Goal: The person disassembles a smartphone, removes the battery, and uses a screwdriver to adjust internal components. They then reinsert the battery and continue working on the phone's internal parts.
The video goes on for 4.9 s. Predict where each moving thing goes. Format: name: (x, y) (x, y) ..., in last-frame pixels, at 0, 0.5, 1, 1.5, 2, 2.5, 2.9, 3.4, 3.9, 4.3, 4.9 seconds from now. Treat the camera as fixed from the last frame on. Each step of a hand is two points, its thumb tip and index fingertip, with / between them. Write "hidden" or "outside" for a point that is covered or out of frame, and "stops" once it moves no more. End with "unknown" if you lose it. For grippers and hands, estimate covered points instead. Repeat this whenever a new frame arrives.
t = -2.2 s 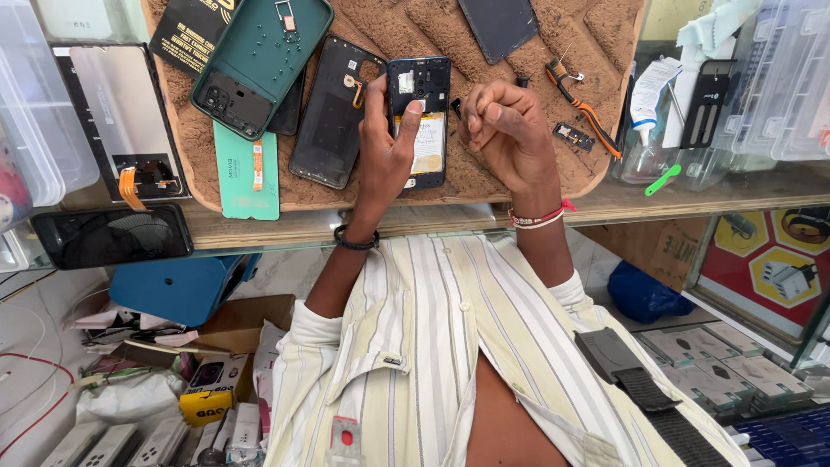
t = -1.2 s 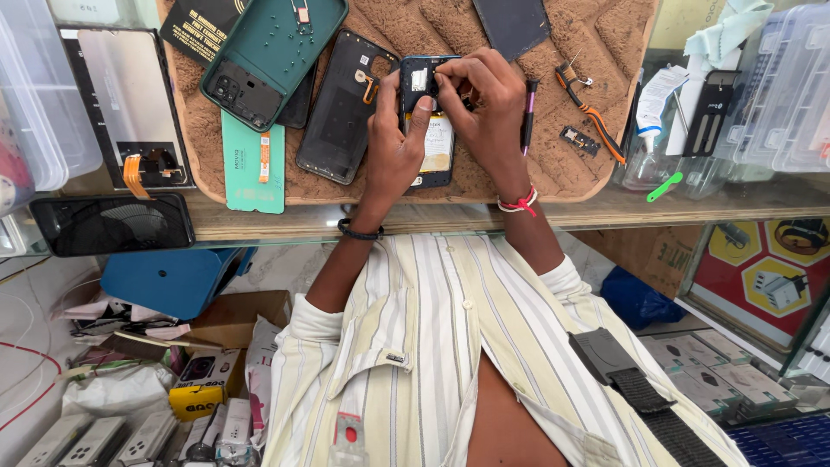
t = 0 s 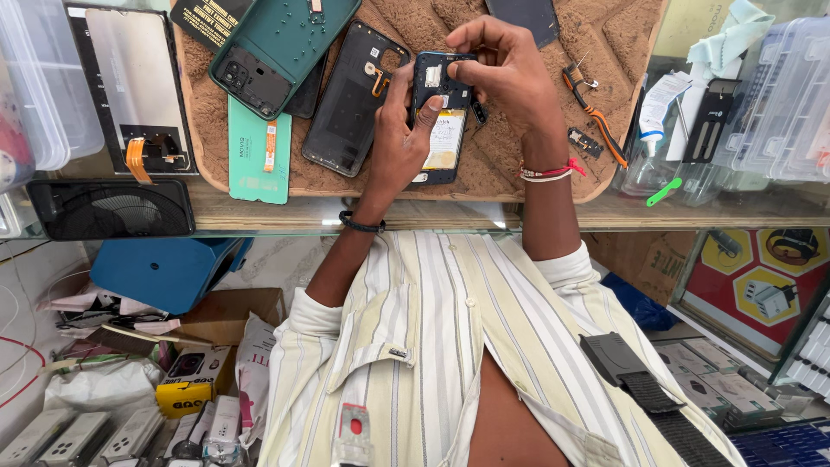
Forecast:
left hand: (443, 96)/(431, 63) (443, 94)/(431, 62) (438, 85)/(428, 81) (440, 74)/(429, 88) (442, 73)/(428, 91) (442, 75)/(427, 92) (448, 77)/(433, 89) (448, 78)/(433, 90) (448, 77)/(431, 92) (445, 78)/(431, 95) (440, 77)/(428, 96)
right hand: (452, 70)/(450, 43) (453, 67)/(448, 44) (452, 71)/(447, 46) (463, 80)/(459, 54) (488, 122)/(490, 106) (479, 124)/(491, 106) (476, 126)/(488, 107) (484, 124)/(498, 108) stops

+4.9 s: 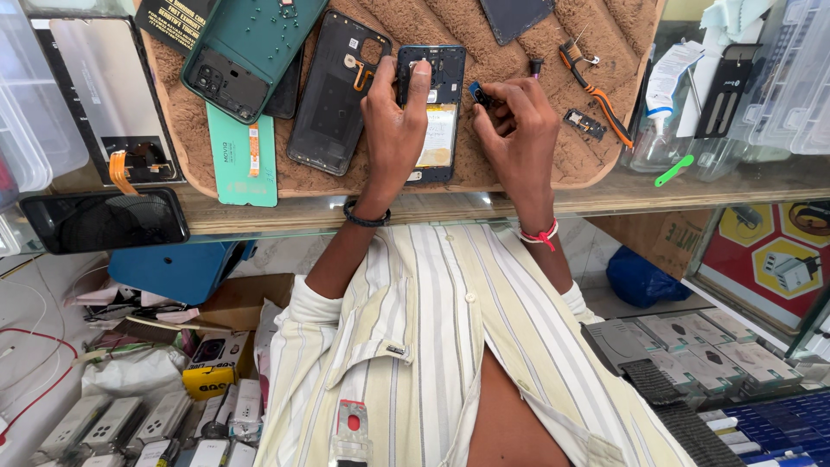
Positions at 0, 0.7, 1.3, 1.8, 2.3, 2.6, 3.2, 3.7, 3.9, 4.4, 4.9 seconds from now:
small black and blue camera lens cover: (480, 95) (483, 95) (488, 100) (489, 99) (472, 82) (436, 65) (426, 65) (428, 64) (428, 65) (429, 61) hidden
left hand: (423, 65)/(414, 85) (431, 65)/(419, 80) (412, 61)/(410, 94) (406, 60)/(408, 96) (403, 60)/(411, 92) (407, 59)/(413, 84) (412, 64)/(412, 86) (417, 61)/(414, 81) (415, 61)/(411, 84) (408, 59)/(412, 84) (404, 56)/(411, 84)
right hand: (478, 110)/(488, 88) (482, 107)/(492, 85) (503, 108)/(489, 98) (503, 108)/(492, 92) (469, 99)/(478, 81) (435, 88)/(451, 67) (424, 86)/(438, 65) (429, 85)/(438, 67) (429, 82)/(440, 65) (427, 77)/(441, 64) (500, 58)/(499, 54)

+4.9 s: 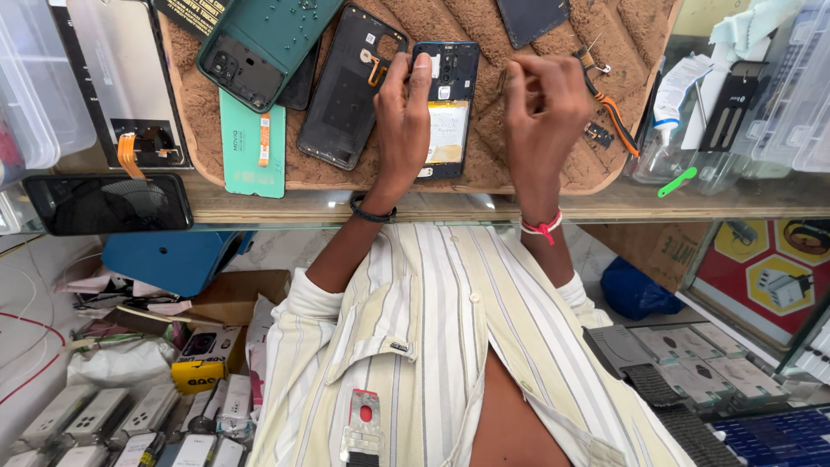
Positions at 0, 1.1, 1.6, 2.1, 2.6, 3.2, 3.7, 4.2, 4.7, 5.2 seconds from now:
right hand: (517, 62)/(516, 58) (461, 71)/(462, 62) (448, 94)/(454, 86) (453, 67)/(456, 65) (450, 66)/(450, 54) (452, 79)/(446, 61) (457, 77)/(453, 57) (455, 84)/(449, 64) (458, 91)/(452, 67) (488, 105)/(509, 91)

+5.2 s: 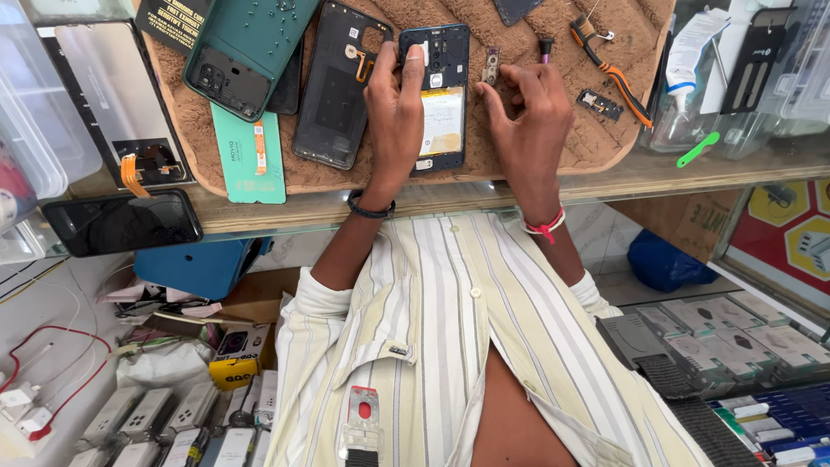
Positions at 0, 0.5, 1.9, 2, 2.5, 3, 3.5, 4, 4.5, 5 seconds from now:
small black and blue camera lens cover: (490, 67) (490, 63) (439, 52) stops
left hand: (414, 49)/(419, 71) (414, 52)/(419, 75) (411, 51)/(417, 66) (411, 51)/(417, 68) (416, 54)/(419, 73) (430, 56)/(424, 69) (430, 56)/(424, 69) (430, 56)/(422, 65) (432, 60)/(425, 65) (434, 62)/(423, 64)
right hand: (483, 86)/(504, 70) (479, 84)/(501, 67) (440, 79)/(456, 53) (436, 80)/(453, 52) (436, 81)/(453, 53) (439, 80)/(451, 52) (444, 77)/(450, 52) (445, 57)/(457, 38) (439, 49)/(441, 34) (449, 45)/(443, 28)

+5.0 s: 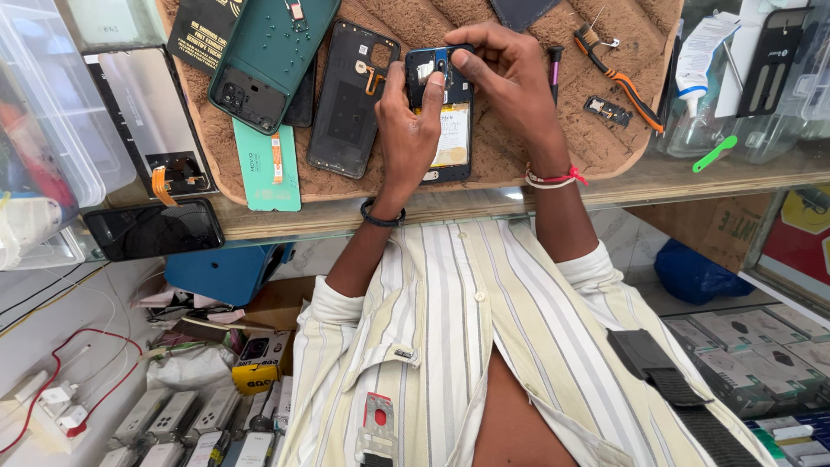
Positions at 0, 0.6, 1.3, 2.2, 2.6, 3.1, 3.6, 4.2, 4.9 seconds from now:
opened blue smartphone with exposed battery: (438, 115) (443, 125) (444, 128) (443, 126) (451, 128) (456, 133) (463, 130) (473, 123) (472, 117)
small black and blue camera lens cover: (440, 66) (448, 76) (437, 78) hidden hidden (447, 88) (457, 82) (466, 75) (462, 67)
left hand: (440, 75)/(431, 77) (447, 80)/(432, 70) (439, 86)/(414, 73) (436, 86)/(397, 81) (443, 86)/(411, 87) (448, 92)/(424, 77) (457, 88)/(436, 79) (466, 81)/(447, 78) (464, 78)/(447, 77)
right hand: (454, 59)/(449, 42) (476, 86)/(486, 57) (595, 181)/(632, 151) (640, 199)/(653, 189) (625, 186)/(632, 180) (587, 175)/(589, 167) (562, 165)/(569, 157) (566, 157)/(579, 159) (565, 153)/(576, 151)

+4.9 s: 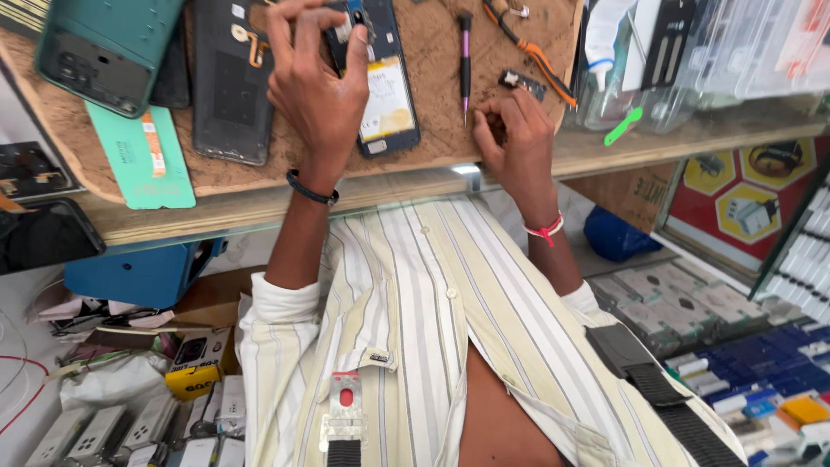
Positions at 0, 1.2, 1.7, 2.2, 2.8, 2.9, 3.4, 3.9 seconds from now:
opened blue smartphone with exposed battery: (373, 78) (356, 70) (357, 72) (356, 72) (357, 75) stops
purple and black precision screwdriver: (466, 66) (466, 66) (466, 66) (466, 66) (466, 66) (461, 63) (416, 20) (416, 35)
left hand: (360, 32)/(339, 30) (347, 30)/(337, 6) (347, 29)/(339, 10) stops
right hand: (479, 117)/(489, 114) (374, 2)/outside (372, 34)/(368, 21) (376, 43)/(370, 25) (422, 66)/(446, 58) (427, 86)/(457, 61) (394, 33)/outside (386, 41)/outside

